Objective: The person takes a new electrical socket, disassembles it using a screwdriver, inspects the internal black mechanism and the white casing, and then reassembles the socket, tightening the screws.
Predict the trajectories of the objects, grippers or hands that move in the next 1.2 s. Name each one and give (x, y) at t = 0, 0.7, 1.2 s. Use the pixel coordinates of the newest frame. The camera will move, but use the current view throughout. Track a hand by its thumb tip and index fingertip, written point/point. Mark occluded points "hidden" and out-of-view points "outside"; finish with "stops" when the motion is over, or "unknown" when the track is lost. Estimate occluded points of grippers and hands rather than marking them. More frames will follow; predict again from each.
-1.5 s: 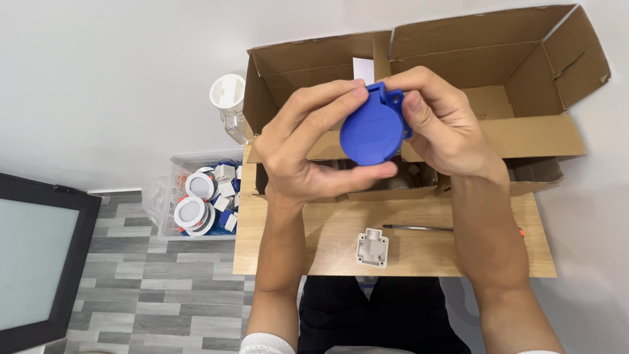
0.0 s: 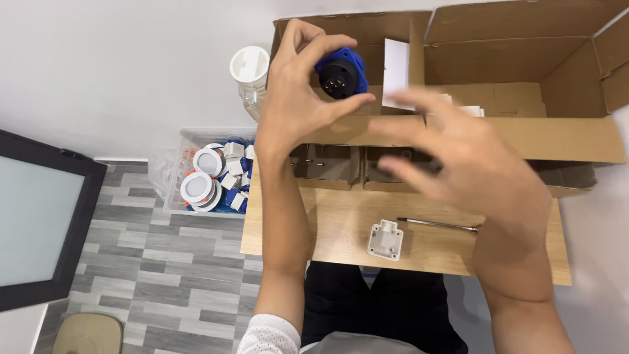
blue socket with black mechanism: (340, 75) (328, 89) hidden
white socket casing: (385, 241) (407, 199) (426, 163)
left hand: (375, 95)/(354, 44) (340, 113)/(328, 73) (407, 98)/(402, 55)
right hand: (380, 170)/(370, 131) (387, 247)/(369, 233) (423, 196)/(428, 145)

